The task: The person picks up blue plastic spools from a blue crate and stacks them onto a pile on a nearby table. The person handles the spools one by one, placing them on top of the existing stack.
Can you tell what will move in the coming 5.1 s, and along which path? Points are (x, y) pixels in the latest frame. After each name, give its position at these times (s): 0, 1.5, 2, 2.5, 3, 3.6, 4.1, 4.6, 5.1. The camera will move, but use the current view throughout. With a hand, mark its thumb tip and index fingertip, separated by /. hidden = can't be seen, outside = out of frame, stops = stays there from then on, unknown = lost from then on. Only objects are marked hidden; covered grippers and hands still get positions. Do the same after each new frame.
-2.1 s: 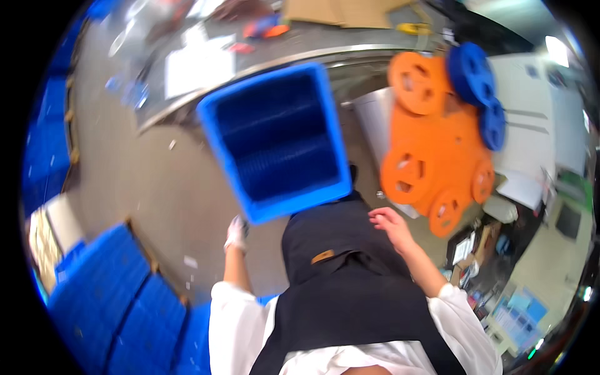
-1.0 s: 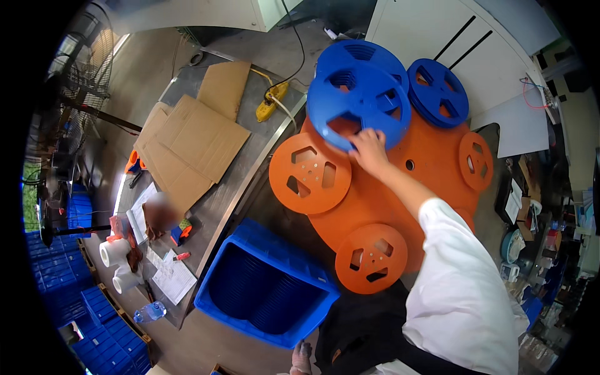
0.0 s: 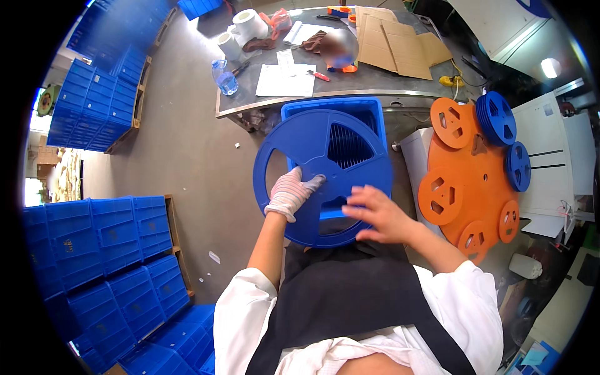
blue plastic spool: (323, 178) (310, 197) (308, 195) (308, 196) (315, 196) (310, 198) (314, 201) (315, 205) (364, 189)
left hand: (325, 178)/(305, 173) (317, 214)/(291, 198) (312, 212)/(287, 196) (307, 211)/(289, 193) (312, 213)/(295, 196) (298, 204)/(297, 197) (303, 203)/(297, 192) (304, 196)/(299, 187) (245, 187)/(247, 180)
right hand: (359, 231)/(350, 207) (306, 169)/(324, 154) (307, 176)/(319, 152) (309, 213)/(300, 185) (310, 207)/(303, 180) (372, 235)/(371, 198) (379, 229)/(343, 211) (374, 254)/(344, 217) (402, 199)/(394, 203)

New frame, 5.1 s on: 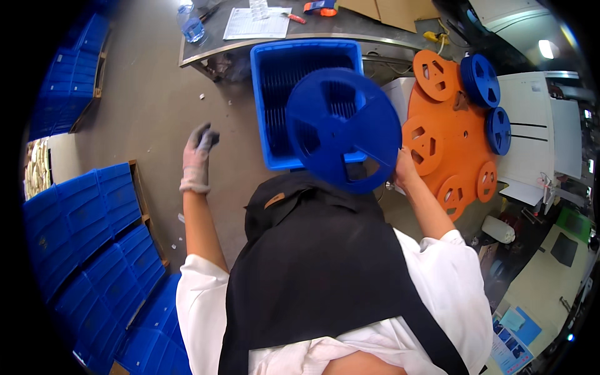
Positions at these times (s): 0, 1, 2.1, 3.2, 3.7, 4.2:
blue plastic spool: (343, 130) (370, 99) (238, 133) (273, 100) stops
blue plastic crate of spools: (307, 103) (307, 103) (307, 103) (303, 104) (310, 122) (313, 121)
left hand: (208, 132)/(210, 125) (379, 117)/(362, 83) (246, 136)/(255, 135) (257, 101)/(250, 104) (254, 115)/(259, 115) (271, 107)/(259, 98)
right hand: (388, 141)/(378, 145) (419, 109)/(405, 111) (269, 101)/(260, 85) (363, 87)/(379, 79) (363, 108)/(365, 112) (366, 116)/(377, 105)

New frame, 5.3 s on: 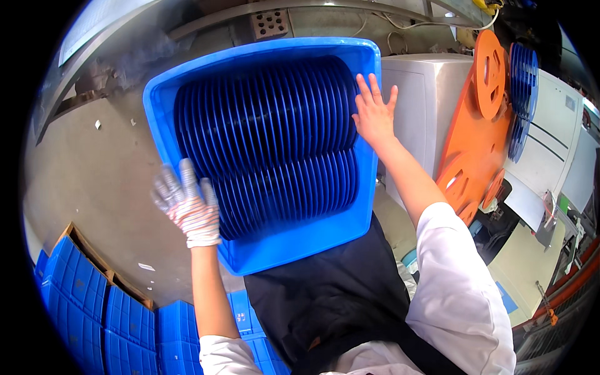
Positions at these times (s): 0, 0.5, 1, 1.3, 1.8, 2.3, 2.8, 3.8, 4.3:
left hand: (204, 181)/(183, 160) (184, 177)/(161, 164) stops
right hand: (358, 115)/(360, 107) (347, 111)/(348, 104) (338, 109)/(338, 105) (330, 108)/(326, 107) (321, 110)/(318, 106) (308, 111)/(310, 109) (293, 118)/(297, 114) (275, 128)/(270, 124) (260, 133)/(252, 132)

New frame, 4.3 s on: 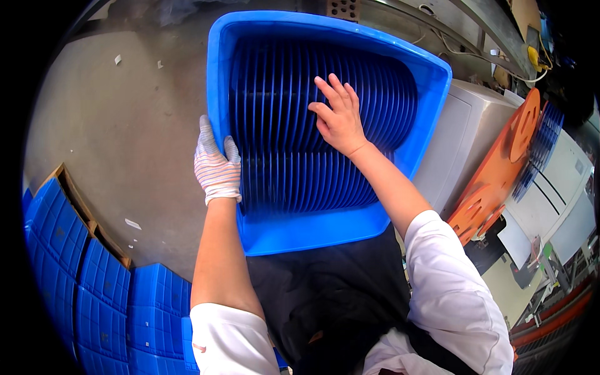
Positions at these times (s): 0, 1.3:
right hand: (320, 114)/(314, 110) (287, 118)/(280, 114)

